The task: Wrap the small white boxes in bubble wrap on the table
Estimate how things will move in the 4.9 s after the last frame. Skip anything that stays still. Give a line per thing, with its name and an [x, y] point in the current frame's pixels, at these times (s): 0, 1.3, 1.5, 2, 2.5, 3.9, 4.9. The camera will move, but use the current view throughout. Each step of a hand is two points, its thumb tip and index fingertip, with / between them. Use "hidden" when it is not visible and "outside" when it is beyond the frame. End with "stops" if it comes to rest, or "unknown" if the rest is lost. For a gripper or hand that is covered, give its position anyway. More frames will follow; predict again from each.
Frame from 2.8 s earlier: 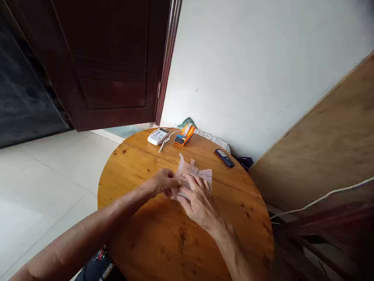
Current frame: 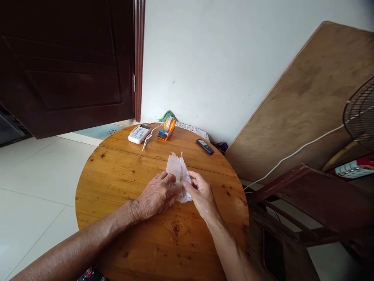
pink bubble wrap sheet: [179, 176] [177, 171] [178, 175] [177, 175] [177, 175] [182, 192] [176, 185]
left hand: [173, 195]/[182, 190] [179, 191]/[178, 190] [177, 191]/[178, 190] [177, 194]/[186, 181] [179, 192]/[185, 186] [179, 189]/[178, 180] [175, 189]/[172, 167]
right hand: [184, 182]/[185, 172] [186, 195]/[179, 172] [193, 181]/[189, 172] [184, 177]/[176, 180] [182, 167]/[183, 164] [185, 194]/[179, 193] [177, 174]/[180, 182]

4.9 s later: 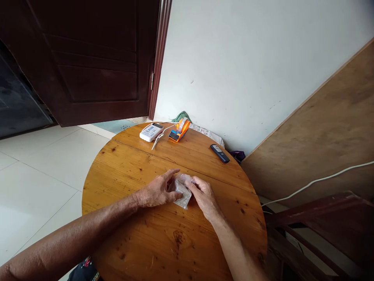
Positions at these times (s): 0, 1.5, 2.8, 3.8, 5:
left hand: [182, 196]/[181, 171] [178, 184]/[178, 173] [177, 184]/[178, 174] [178, 184]/[177, 171] [174, 187]/[177, 181]
right hand: [186, 179]/[188, 188] [184, 183]/[180, 185] [182, 191]/[179, 188] [185, 191]/[180, 182] [184, 190]/[177, 185]

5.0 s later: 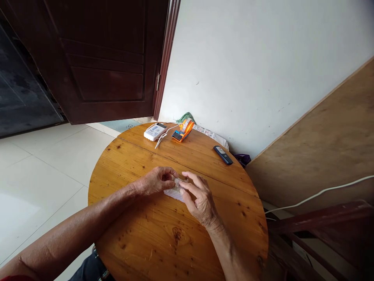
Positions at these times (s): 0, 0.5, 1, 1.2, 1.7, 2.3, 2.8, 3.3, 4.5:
pink bubble wrap sheet: [176, 190] [177, 189] [178, 189] [177, 189] [177, 189] [181, 199] [176, 192] [179, 188] [185, 181]
left hand: [175, 185]/[178, 180] [177, 185]/[178, 179] [176, 181]/[177, 175] [171, 176]/[172, 173] [174, 185]/[176, 175] [181, 191]/[178, 193] [179, 178]/[172, 183] [178, 180]/[177, 177] [175, 180]/[177, 173]
right hand: [184, 188]/[178, 183] [184, 190]/[178, 190] [193, 184]/[189, 182] [190, 186]/[186, 183] [186, 183]/[183, 184] [211, 171]/[208, 172] [191, 180]/[192, 168] [200, 180]/[196, 169] [201, 189]/[193, 184]

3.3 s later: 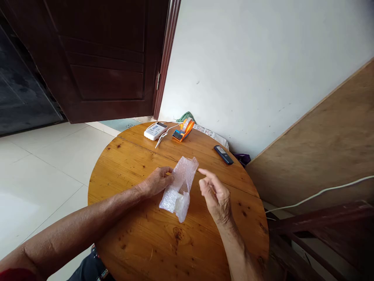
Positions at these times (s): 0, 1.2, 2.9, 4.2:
pink bubble wrap sheet: [179, 188] [186, 181] hidden [179, 196]
small white box: [174, 201] hidden [221, 173] [222, 181]
right hand: [200, 180]/[196, 169] [202, 189]/[194, 185] [218, 178]/[221, 173] [192, 186]/[193, 181]

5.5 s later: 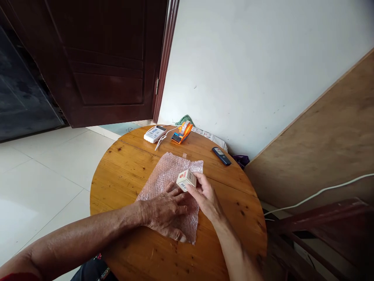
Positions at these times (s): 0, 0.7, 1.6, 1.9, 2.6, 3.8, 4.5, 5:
pink bubble wrap sheet: [174, 195] [175, 197] [176, 199] [179, 198] [184, 181] [185, 181] [184, 181] [183, 177]
small white box: [186, 180] [181, 185] [179, 186] [179, 187] [182, 186] [183, 188] [183, 188] hidden
left hand: [187, 237]/[195, 210] [169, 203]/[171, 186] [166, 198]/[171, 185] [156, 222]/[160, 217] [170, 184]/[170, 187] [175, 181]/[175, 182] stops
right hand: [189, 184]/[190, 176] [183, 191]/[184, 178] [182, 195]/[182, 181] [182, 194]/[182, 181] [183, 193]/[182, 182] [194, 187]/[196, 188] [191, 186]/[194, 188] [186, 191]/[179, 189]

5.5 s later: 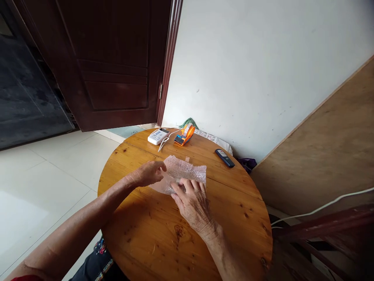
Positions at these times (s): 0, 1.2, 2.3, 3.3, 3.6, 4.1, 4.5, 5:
pink bubble wrap sheet: [180, 176] [188, 176] [189, 180] [184, 177] stops
left hand: [158, 176]/[164, 172] [176, 188]/[176, 193] [180, 190]/[183, 192] [178, 188]/[185, 174] [182, 185]/[183, 177] [178, 190]/[187, 176] [179, 190]/[190, 187] [178, 190]/[188, 188]
right hand: [174, 193]/[171, 186] [190, 191]/[184, 185] [192, 188]/[200, 175] [181, 193]/[183, 172] [181, 193]/[180, 170] [197, 183]/[197, 171] [192, 177]/[189, 170] [185, 169]/[188, 170]

